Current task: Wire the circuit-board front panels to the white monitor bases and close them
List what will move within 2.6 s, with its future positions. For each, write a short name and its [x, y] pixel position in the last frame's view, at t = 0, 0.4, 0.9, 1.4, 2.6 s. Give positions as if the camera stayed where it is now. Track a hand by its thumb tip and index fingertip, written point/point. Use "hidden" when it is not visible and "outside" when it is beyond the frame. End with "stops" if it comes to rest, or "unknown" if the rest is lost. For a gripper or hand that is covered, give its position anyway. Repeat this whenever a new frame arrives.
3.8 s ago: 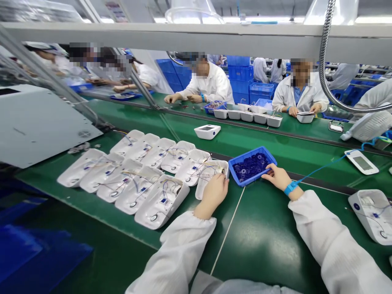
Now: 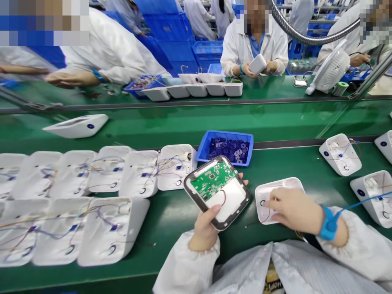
front panel with display and circuit board: [217, 192] [227, 196] [251, 195] [252, 194] [256, 197]
left hand: [220, 204]/[229, 175] [219, 215]/[242, 178] [255, 222]/[267, 196] [253, 222]/[266, 198] [260, 221]/[269, 196]
right hand: [274, 215]/[271, 210] [271, 205]/[265, 208] [256, 208]/[256, 211] [257, 206]/[257, 211] [259, 203]/[254, 190]

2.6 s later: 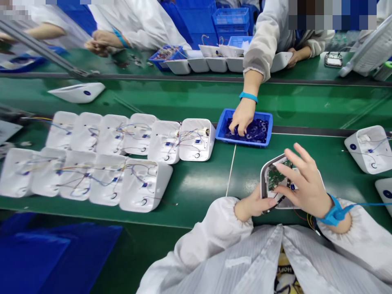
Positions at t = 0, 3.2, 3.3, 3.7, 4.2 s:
front panel with display and circuit board: [276, 178] [276, 178] [276, 178] [279, 179] [285, 179]
left hand: [275, 202]/[284, 181] [274, 197]/[283, 176] [274, 197]/[284, 176] [274, 200]/[285, 182] [271, 214]/[289, 187]
right hand: [275, 185]/[273, 171] [287, 179]/[287, 184] [287, 179]/[287, 184] [286, 177]/[295, 154] [290, 181]/[301, 156]

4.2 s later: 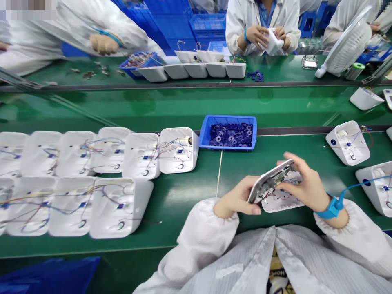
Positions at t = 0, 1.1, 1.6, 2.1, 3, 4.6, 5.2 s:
front panel with display and circuit board: [271, 181] hidden [272, 171] [275, 173] [281, 178] [283, 180] [286, 185]
right hand: [276, 182]/[284, 156] [278, 169]/[277, 173] [277, 171]/[278, 176] [278, 177]/[282, 178] [282, 189]/[283, 192] [289, 189]/[287, 190] [285, 190]/[286, 196]

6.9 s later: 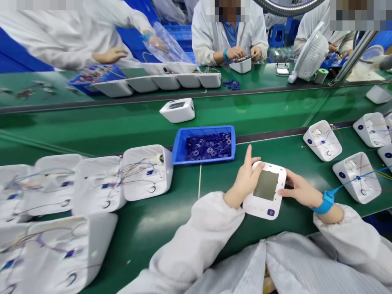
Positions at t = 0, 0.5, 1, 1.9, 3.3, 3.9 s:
front panel with display and circuit board: [266, 189] [269, 183] [280, 189] [268, 191] [242, 202] [238, 203]
white monitor base with wires: [266, 194] [268, 189] [279, 194] [273, 196] [257, 209] [254, 210]
left hand: [260, 160]/[249, 143] [261, 162]/[250, 151] [283, 214]/[269, 169] [282, 212]/[272, 170] [265, 225]/[263, 202] [267, 226]/[260, 196]
right hand: [277, 189]/[273, 168] [274, 166]/[274, 166] [279, 184]/[290, 173] [259, 177]/[248, 152] [225, 148]/[226, 146] [239, 149]/[244, 150]

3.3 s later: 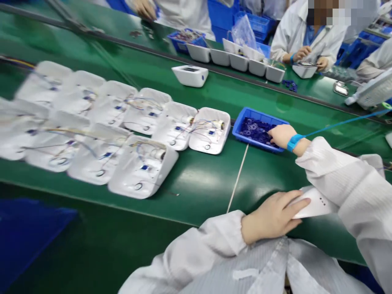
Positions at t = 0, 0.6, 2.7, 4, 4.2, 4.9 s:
front panel with display and circuit board: [304, 192] [299, 191] [312, 112] [230, 97] stops
white monitor base with wires: [314, 204] [312, 204] [310, 121] [248, 106] stops
white monitor base with wires: [143, 167] [143, 167] [149, 166] [193, 186] [191, 186] [196, 184]
small dark blue ring: hidden hidden hidden [203, 169] [191, 172] hidden
left hand: [302, 222]/[308, 202] [308, 224]/[307, 196] [122, 183]/[107, 181] [179, 214]/[172, 203] [184, 207]/[174, 200] [193, 203]/[177, 199]
right hand: [272, 141]/[273, 140] [298, 147]/[296, 150] [315, 105]/[319, 103] [198, 168]/[198, 162] [189, 175]/[192, 175] [200, 175]/[194, 165]

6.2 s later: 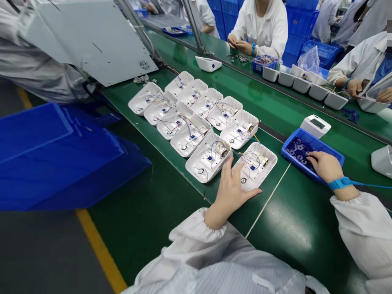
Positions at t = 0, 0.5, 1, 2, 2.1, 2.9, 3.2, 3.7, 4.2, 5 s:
white monitor base with wires: [255, 166] [274, 185] [272, 187] [255, 158] [257, 158] [260, 146] stops
white monitor base with wires: [383, 161] [383, 161] [383, 161] [354, 143] [354, 143] [359, 231] [345, 238] [326, 229] [321, 226] [316, 229]
small dark blue ring: hidden [288, 169] [282, 182] hidden hidden hidden hidden hidden hidden hidden
small dark blue ring: hidden hidden hidden hidden hidden hidden hidden hidden [331, 221] [314, 209]
left hand: [259, 188]/[246, 168] [252, 200]/[265, 193] [259, 203]/[265, 197] [240, 158]/[238, 153] [251, 165]/[246, 153] [326, 270]/[337, 216] [294, 226]/[317, 218] [291, 230]/[308, 216] [295, 232]/[311, 217] [287, 214]/[288, 200]
right hand: [309, 157]/[307, 156] [290, 170]/[288, 166] [280, 180]/[280, 172] [357, 152]/[360, 141] [359, 158]/[361, 150] [333, 260]/[318, 246] [321, 187]/[320, 189] [312, 161]/[311, 160] [327, 223]/[329, 228] [325, 206]/[318, 193]

